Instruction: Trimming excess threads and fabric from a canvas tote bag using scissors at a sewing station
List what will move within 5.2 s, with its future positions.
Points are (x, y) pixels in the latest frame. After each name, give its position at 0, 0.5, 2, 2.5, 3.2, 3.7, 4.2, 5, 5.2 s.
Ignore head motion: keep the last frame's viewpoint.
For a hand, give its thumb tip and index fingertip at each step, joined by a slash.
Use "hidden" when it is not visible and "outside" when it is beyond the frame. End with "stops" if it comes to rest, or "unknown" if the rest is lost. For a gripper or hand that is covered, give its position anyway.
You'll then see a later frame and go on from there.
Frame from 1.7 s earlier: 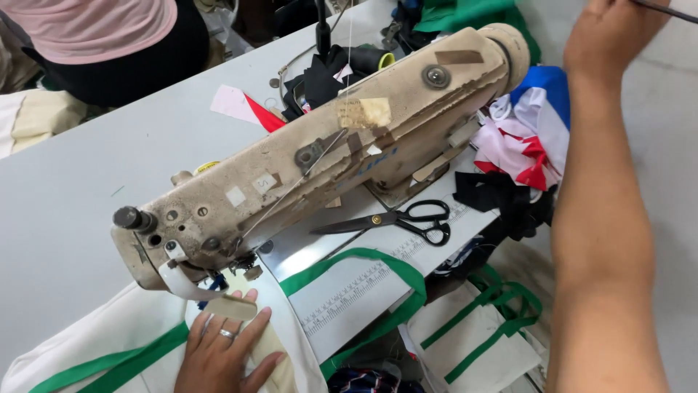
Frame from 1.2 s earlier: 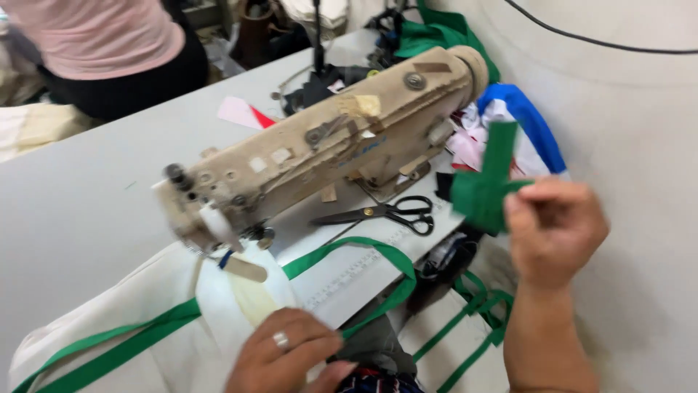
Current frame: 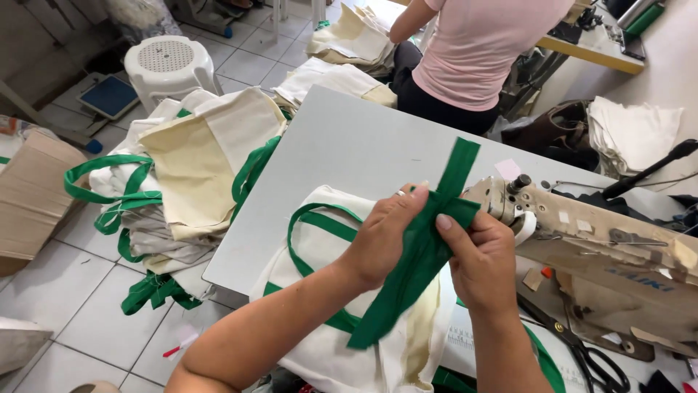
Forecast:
black scissors: (567, 336) (567, 336) (567, 336) (572, 344) (468, 356) (460, 341) (459, 340) (457, 331) (459, 334)
green zipper fabric strip: (423, 249) (404, 220) (411, 273) (395, 260) (399, 262) (394, 258) (395, 259) (402, 265) (400, 264)
left hand: (422, 186)/(441, 213) (415, 181)/(405, 194) (441, 277)/(408, 271) (425, 260)/(408, 262) (429, 260)/(409, 269) (424, 254)/(408, 264) (424, 256)/(410, 266) (430, 263)/(405, 272) (428, 262)/(405, 271)
right hand: (443, 215)/(436, 210) (406, 223)/(405, 214) (550, 344)/(548, 328) outside/(606, 367) outside (456, 384)/(462, 379) (454, 387)/(462, 381) (444, 373)/(460, 377) (454, 377)/(460, 376)

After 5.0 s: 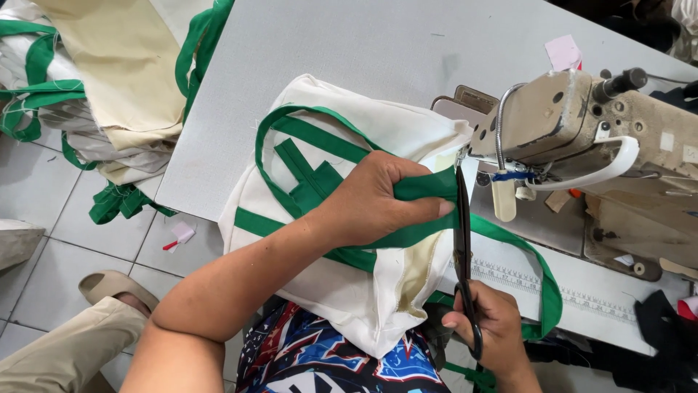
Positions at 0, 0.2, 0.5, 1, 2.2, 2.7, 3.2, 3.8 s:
black scissors: (465, 267) (468, 274) (499, 290) (594, 253) (595, 238) stops
green zipper fabric strip: (409, 207) (407, 206) (407, 206) (406, 205) (471, 239) (471, 237) (471, 239) (453, 275)
left hand: (451, 206)/(413, 218) (448, 204)/(413, 215) (444, 204)/(415, 214) (447, 205)/(427, 210) (378, 210)/(372, 216) (377, 202)/(352, 212) (380, 201)/(359, 213) (439, 307)/(438, 260)
right hand: (446, 318)/(461, 315) (458, 329)/(462, 315) (505, 352)/(507, 336) (572, 279)/(593, 286) (559, 260)/(561, 269) (561, 260)/(558, 271) (555, 264)/(547, 280) (515, 284)/(525, 281)

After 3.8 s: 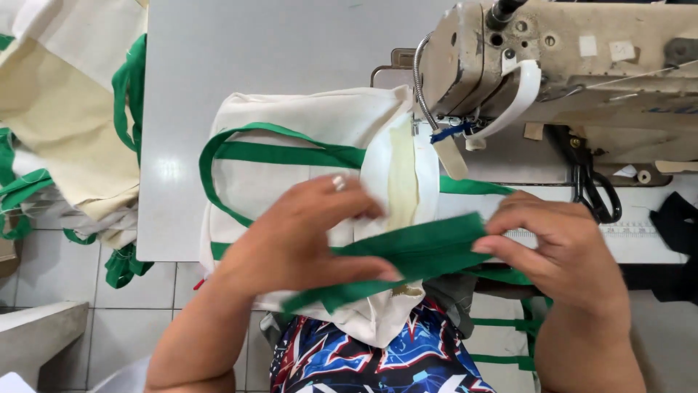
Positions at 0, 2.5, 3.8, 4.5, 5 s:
white canvas tote bag with green handles: (322, 186) (322, 186) (322, 186) (309, 200) (313, 198)
green zipper fabric strip: (409, 253) (587, 206) (408, 249) (396, 253) (412, 227)
left hand: (390, 293)/(388, 243) (593, 203)/(593, 203) (404, 200)/(375, 214) (387, 193)/(382, 185) (397, 161)/(392, 161)

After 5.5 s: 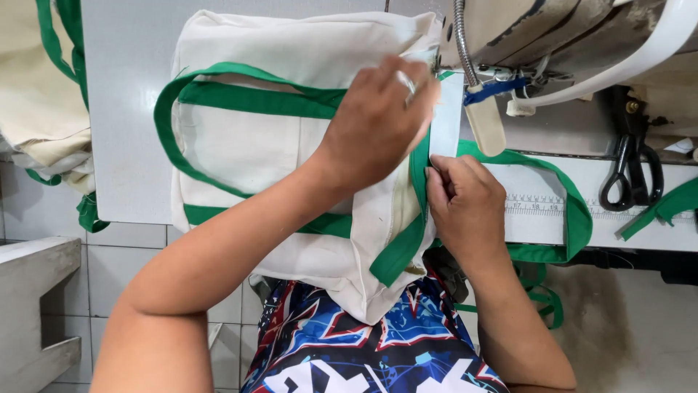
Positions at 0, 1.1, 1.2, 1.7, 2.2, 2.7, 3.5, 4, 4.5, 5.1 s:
left hand: (423, 107)/(422, 89) (420, 164)/(426, 116) (421, 162)/(432, 114) (420, 161)/(427, 116) (420, 162)/(422, 111) (423, 166)/(430, 122) (424, 162)/(434, 127) (425, 165)/(434, 130) (421, 162)/(428, 127) (433, 152)/(427, 130)
right hand: (435, 171)/(431, 167) (435, 168)/(434, 157) (434, 169)/(432, 156) (434, 170)/(431, 157) (447, 166)/(446, 155) (434, 169)/(431, 154) (434, 176)/(429, 162) (434, 184)/(430, 171) (428, 181)/(425, 167) (427, 190)/(428, 186)

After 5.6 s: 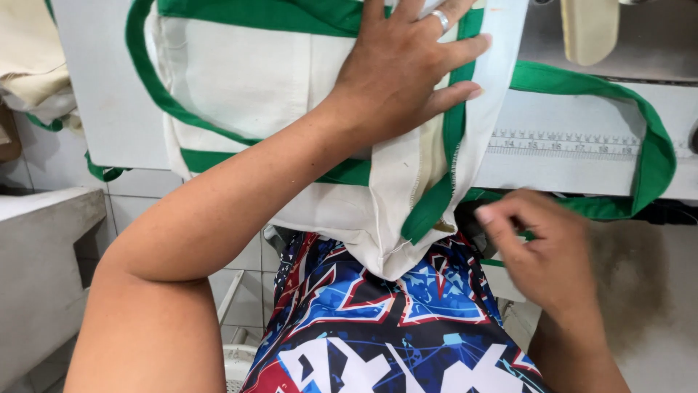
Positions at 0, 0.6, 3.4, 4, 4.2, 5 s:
white canvas tote bag with green handles: (311, 93) (307, 87) (310, 86) (319, 127) (324, 112) (328, 106)
green zipper fabric strip: (455, 126) (451, 124) (469, 91) (460, 86) (462, 71) (467, 62)
left hand: (475, 85)/(479, 41) (471, 88)/(474, 41) (441, 91)/(483, 28) (401, 254)/(394, 241) (448, 220)/(411, 182) (461, 186)/(425, 189)
right hand: (480, 202)/(482, 208) (462, 243)/(456, 243) (515, 151)/(516, 126) (441, 223)/(426, 221) (445, 236)/(443, 224) (461, 238)/(464, 225)

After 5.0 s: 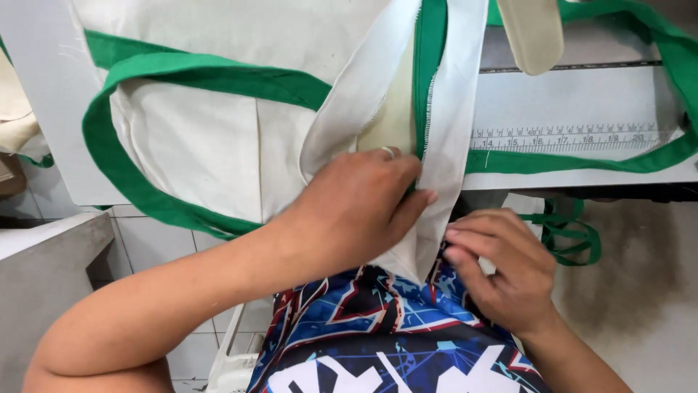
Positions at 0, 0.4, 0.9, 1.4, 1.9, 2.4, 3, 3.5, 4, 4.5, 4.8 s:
white canvas tote bag with green handles: (289, 131) (294, 132) (301, 133) (304, 130) (295, 125) (299, 128) (299, 137) stops
green zipper fabric strip: (428, 71) (433, 71) (438, 71) (438, 78) (435, 40) (435, 58) (431, 89) (431, 96) (430, 95) (432, 88) (431, 88)
left hand: (435, 200)/(400, 205) (437, 171)/(411, 178) (455, 168)/(431, 184) (454, 164)/(428, 183) (466, 117)/(433, 139) (467, 131)/(427, 138) (435, 173)/(433, 167) (429, 194)/(418, 185) (428, 202)/(418, 184) (430, 163)/(431, 150) (428, 175)/(438, 138)
right hand: (439, 254)/(442, 240) (444, 184)/(453, 195) (441, 180)/(461, 186) (458, 181)/(463, 185) (466, 192)/(469, 184) (468, 200)/(464, 177) (464, 203)/(458, 174) (457, 201)/(446, 173) stops

